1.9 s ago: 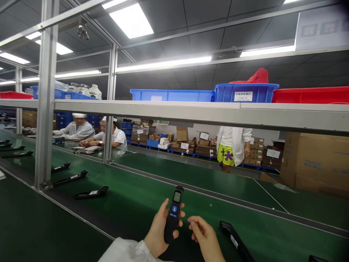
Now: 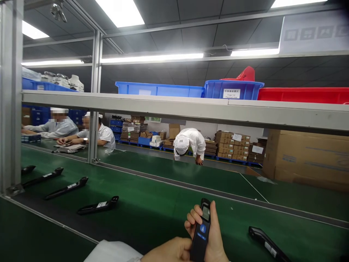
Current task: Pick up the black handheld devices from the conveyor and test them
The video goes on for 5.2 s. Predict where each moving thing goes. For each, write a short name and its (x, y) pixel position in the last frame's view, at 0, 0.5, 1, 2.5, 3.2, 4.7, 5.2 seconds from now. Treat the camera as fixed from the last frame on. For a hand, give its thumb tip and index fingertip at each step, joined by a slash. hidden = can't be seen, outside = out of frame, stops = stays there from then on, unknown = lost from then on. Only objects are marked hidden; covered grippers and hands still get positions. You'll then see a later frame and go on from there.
black handheld thermometer: (201, 231) (198, 232) (202, 233) (199, 234) (191, 217) (278, 243) (278, 243)
black handheld thermometer: (98, 206) (98, 206) (98, 206) (98, 206) (156, 217) (179, 220) (185, 217)
black handheld thermometer: (67, 188) (67, 188) (67, 188) (67, 188) (67, 188) (134, 209) (155, 215)
right hand: (211, 200)/(201, 215) (205, 202)/(196, 218) (212, 200)/(202, 215) (210, 202)/(198, 217) (188, 216)/(193, 210) (185, 210)/(179, 212) (185, 218)/(187, 220)

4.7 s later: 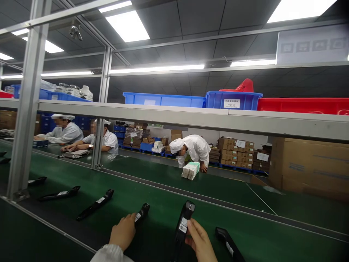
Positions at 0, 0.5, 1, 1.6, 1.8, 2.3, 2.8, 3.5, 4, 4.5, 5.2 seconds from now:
black handheld thermometer: (183, 228) (189, 227) (222, 243) stops
black handheld thermometer: (137, 217) (161, 223) (175, 217) (182, 231) (180, 232) (188, 229) (218, 243) stops
black handheld thermometer: (95, 205) (95, 205) (95, 205) (95, 205) (129, 211) (159, 221) (175, 216) (180, 228) (179, 230) (185, 232) (221, 248)
black handheld thermometer: (60, 194) (60, 194) (60, 194) (60, 194) (60, 194) (60, 194) (60, 194) (60, 194) (129, 218) (154, 221) (175, 218)
left hand: (132, 226)/(138, 211) (162, 208)/(170, 215) (180, 223)/(174, 207) (134, 210)/(131, 198) (127, 220)/(128, 210) (162, 208)/(169, 212) (180, 222)/(175, 209) (137, 204)/(138, 190) (121, 224)/(132, 211) (156, 204)/(163, 208) (181, 224)/(174, 207)
right hand: (188, 220)/(182, 222) (188, 229)/(190, 232) (185, 220)/(179, 219) (186, 221)/(179, 221) (185, 223)/(178, 224) (185, 234)/(186, 231) (182, 221)/(175, 219) (186, 220)/(179, 220) (185, 222)/(177, 224) (183, 227)/(184, 234) (188, 217)/(179, 220)

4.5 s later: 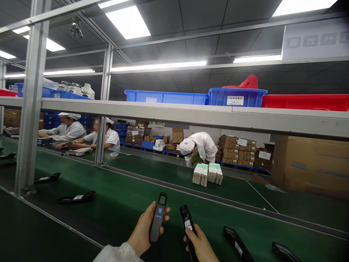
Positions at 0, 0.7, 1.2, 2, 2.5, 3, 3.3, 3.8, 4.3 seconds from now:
black handheld thermometer: (189, 229) (226, 245) stops
black handheld thermometer: (158, 218) (179, 215) (186, 226) (187, 230) (195, 237) stops
black handheld thermometer: (76, 198) (76, 198) (76, 198) (76, 198) (76, 198) (127, 220) (148, 220) (168, 227) (180, 221)
left hand: (159, 201)/(166, 205) (183, 221)/(176, 204) (169, 207)/(177, 214) (178, 230)/(179, 234) (146, 216)/(151, 199) (133, 219)/(138, 213) (156, 199)/(163, 205) (170, 207)/(179, 209) (186, 221)/(179, 203)
right hand: (185, 223)/(186, 230) (190, 213)/(181, 217) (189, 217)/(182, 218) (189, 237)/(189, 225) unknown

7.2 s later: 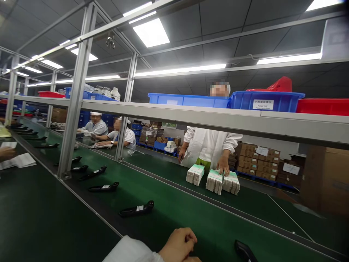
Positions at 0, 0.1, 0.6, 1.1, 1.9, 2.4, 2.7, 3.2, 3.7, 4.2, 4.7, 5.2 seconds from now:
black handheld thermometer: (137, 210) (137, 210) (154, 215) (182, 217) (198, 217) (204, 231) (204, 233) (211, 236) (214, 234) outside stops
black handheld thermometer: (104, 188) (104, 188) (104, 188) (104, 188) (104, 188) (104, 188) (139, 207) (182, 216) (203, 222) (211, 219) (211, 231) (210, 232)
left hand: (192, 242)/(198, 246) (186, 236)/(192, 233) (150, 221)/(157, 212) (179, 200)/(190, 210) (201, 226)/(193, 207) (154, 206)/(158, 190) (137, 210)/(147, 203) (176, 198)/(182, 207) (194, 216)/(197, 214) (204, 227)/(195, 207) (178, 206)/(180, 210) (183, 214)/(184, 215)

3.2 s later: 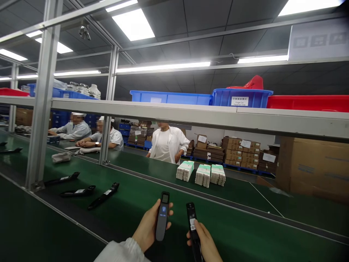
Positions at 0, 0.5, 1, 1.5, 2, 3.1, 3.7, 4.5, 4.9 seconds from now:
black handheld thermometer: (194, 230) (199, 228) outside stops
black handheld thermometer: (162, 216) (178, 220) (187, 216) (187, 227) (192, 227) outside stops
black handheld thermometer: (104, 196) (104, 196) (104, 196) (104, 196) (104, 196) (171, 216) (180, 222) (190, 224) (198, 226)
black handheld thermometer: (78, 192) (78, 192) (78, 192) (78, 192) (78, 192) (78, 192) (78, 192) (78, 192) (167, 212)
left hand: (163, 198)/(170, 205) (181, 213)/(184, 211) (190, 222)/(182, 204) (166, 205)/(169, 209) (171, 212)/(172, 213) (167, 209)/(171, 209) (178, 209)/(187, 222) (149, 225)/(158, 204) (163, 219)/(164, 209)
right hand: (193, 217)/(189, 229) (200, 232)/(198, 224) (190, 217)/(182, 215) (192, 217)/(186, 219) (191, 233)/(191, 226) (189, 220)/(185, 219) (192, 214)/(184, 212) (194, 215)/(188, 212) (200, 211)/(190, 221)

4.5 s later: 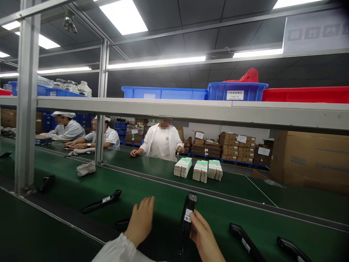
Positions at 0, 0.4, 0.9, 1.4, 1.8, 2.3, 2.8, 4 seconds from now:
black handheld thermometer: (187, 222) (194, 223) (197, 223) (215, 235) stops
black handheld thermometer: (125, 223) (160, 211) (174, 222) (185, 216) (187, 227) (190, 235) (194, 225) (224, 242)
black handheld thermometer: (102, 202) (102, 202) (102, 202) (102, 202) (102, 202) (158, 212) (175, 225) (188, 237)
left hand: (147, 223)/(156, 202) (161, 217)/(162, 207) (173, 205)/(181, 212) (191, 226)/(185, 208) (152, 210)/(155, 193) (158, 205)/(162, 206) (176, 209)/(182, 216) (170, 208)/(172, 212)
right hand: (191, 211)/(186, 208) (197, 207)/(187, 217) (195, 230)/(195, 219) (192, 208)/(182, 208) (196, 210)/(185, 211) (191, 212)/(184, 225) (190, 225)/(192, 221) (186, 216)/(182, 229)

